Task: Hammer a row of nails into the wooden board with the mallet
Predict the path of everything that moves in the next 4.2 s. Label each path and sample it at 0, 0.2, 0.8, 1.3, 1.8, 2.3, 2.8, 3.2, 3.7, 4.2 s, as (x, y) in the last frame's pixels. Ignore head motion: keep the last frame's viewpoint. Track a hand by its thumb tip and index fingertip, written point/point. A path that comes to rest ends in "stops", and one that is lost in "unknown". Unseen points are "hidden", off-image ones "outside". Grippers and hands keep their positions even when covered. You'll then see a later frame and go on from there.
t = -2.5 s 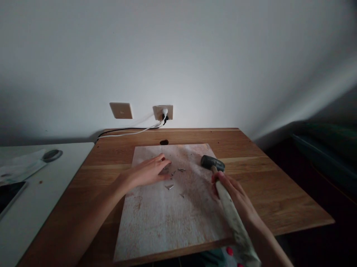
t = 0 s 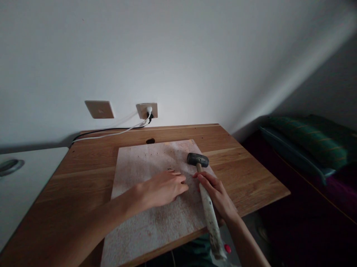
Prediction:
black rubber mallet: (205, 194) (209, 193) (212, 170) (217, 168) (218, 143) (218, 140) (211, 145) (213, 142) (217, 149) (213, 159)
small steel nail: hidden (174, 165) (178, 164) (169, 155) (170, 157) (170, 156) (170, 157) (170, 157) (170, 156) (184, 147)
left hand: (178, 190)/(181, 193) (177, 190)/(180, 192) (176, 165)/(179, 165) (168, 157)/(170, 156) (167, 159)/(171, 158) (167, 159)/(171, 158) (167, 159)/(170, 158) (167, 159)/(171, 158) (168, 158)/(171, 158) (182, 149)/(184, 148)
right hand: (199, 175)/(193, 178) (203, 180)/(197, 170) (208, 172)/(206, 162) (214, 174)/(213, 172) (214, 146)/(213, 145) (215, 144)/(215, 146) (211, 149)/(208, 146) (212, 147)/(212, 147) (214, 152)/(217, 153) (212, 165)/(207, 155)

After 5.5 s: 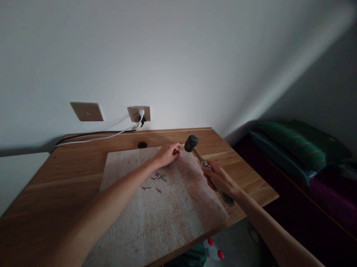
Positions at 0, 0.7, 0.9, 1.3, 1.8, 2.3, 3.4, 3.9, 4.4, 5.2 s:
black rubber mallet: (205, 164) (203, 169) (201, 170) (199, 170) (201, 171) (204, 175) (204, 175) (203, 175) (195, 170) (202, 187)
left hand: (178, 154)/(182, 149) (178, 155)/(182, 148) (177, 155)/(182, 148) (177, 155)/(181, 149) (177, 155)/(182, 149) (178, 157)/(180, 149) (171, 155)/(174, 154) (170, 156)/(173, 155) (169, 155)/(174, 147) (165, 175)/(165, 175)
right hand: (201, 166)/(205, 171) (200, 174)/(198, 172) (199, 175)/(197, 173) (198, 175)/(196, 174) (198, 175)/(196, 172) (201, 178)/(199, 178) (200, 178)/(199, 177) (201, 178)/(198, 177) (192, 176)/(190, 172) (199, 190)/(196, 186)

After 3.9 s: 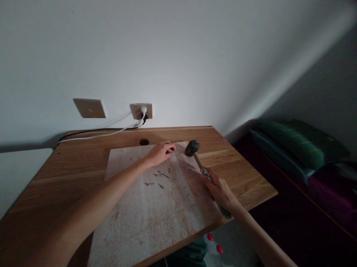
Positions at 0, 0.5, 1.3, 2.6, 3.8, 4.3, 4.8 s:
black rubber mallet: (205, 172) (196, 167) (204, 183) (203, 183) (194, 185) stops
small steel nail: hidden hidden hidden hidden hidden (162, 169) (157, 153)
left hand: (172, 153)/(174, 153) (171, 153)/(175, 145) (167, 172)/(167, 172) (165, 154)/(167, 152) (163, 178)/(164, 178) (162, 166)/(164, 165) (156, 153)/(158, 152)
right hand: (202, 175)/(199, 174) (194, 173)/(192, 168) (201, 186)/(197, 182) (200, 186)/(197, 182) (190, 188)/(188, 183) stops

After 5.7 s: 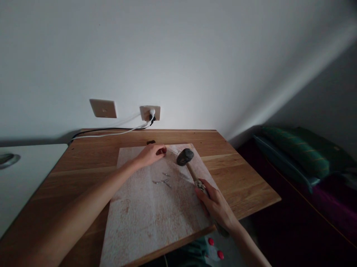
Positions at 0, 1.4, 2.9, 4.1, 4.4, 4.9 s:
black rubber mallet: (199, 184) (183, 169) (184, 168) (196, 181) stops
small steel nail: hidden hidden hidden hidden (163, 163) (157, 153)
left hand: (163, 154)/(165, 155) (162, 156)/(167, 142) (160, 149)/(161, 143) (166, 180)/(166, 177) (158, 165)/(158, 165) (154, 154)/(158, 156)
right hand: (195, 188)/(193, 184) (175, 169)/(177, 171) (176, 169)/(177, 168) (188, 180)/(189, 181) (186, 172)/(188, 175) (185, 172)/(185, 172)

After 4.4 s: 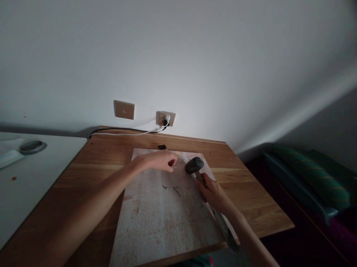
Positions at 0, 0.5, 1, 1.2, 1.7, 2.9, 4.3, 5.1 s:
black rubber mallet: (207, 191) (208, 192) (207, 192) (208, 191) (198, 182) (192, 175) stops
small steel nail: (175, 168) (169, 157) (170, 159) (169, 157) (168, 157) (164, 152) stops
left hand: (169, 169)/(170, 169) (166, 158)/(169, 160) (169, 160)/(171, 163) (169, 160)/(171, 161) (167, 159)/(175, 155) (162, 150)/(165, 143) (163, 150)/(166, 147) (163, 150)/(166, 147)
right hand: (196, 180)/(198, 184) (195, 180)/(195, 180) (196, 182)/(195, 177) (203, 194)/(200, 184) (191, 183)/(190, 180) (187, 177)/(185, 172) stops

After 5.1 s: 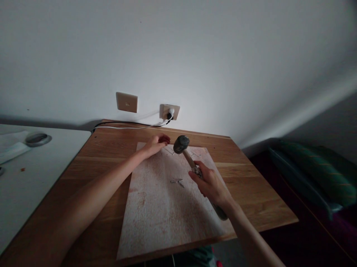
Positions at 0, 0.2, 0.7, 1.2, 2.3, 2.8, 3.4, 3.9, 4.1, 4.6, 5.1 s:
black rubber mallet: (196, 170) (198, 170) (197, 169) (205, 176) (207, 186) (207, 186) (208, 186) (202, 184) (195, 175) (194, 170) (191, 169)
left hand: (167, 144)/(170, 141) (167, 144)/(170, 141) (167, 144)/(170, 141) (184, 155)/(180, 158) (164, 150)/(166, 152) (167, 153)/(168, 156) (167, 154)/(169, 154) (167, 154)/(170, 149) stops
right hand: (191, 172)/(189, 166) (191, 171)/(190, 167) (190, 171)/(189, 166) (197, 176)/(196, 171) (201, 186)/(198, 181) (201, 185)/(199, 182) (201, 186)/(198, 182) (196, 184)/(194, 178) (189, 176)/(188, 171) (188, 172)/(187, 165) (185, 170)/(184, 163)

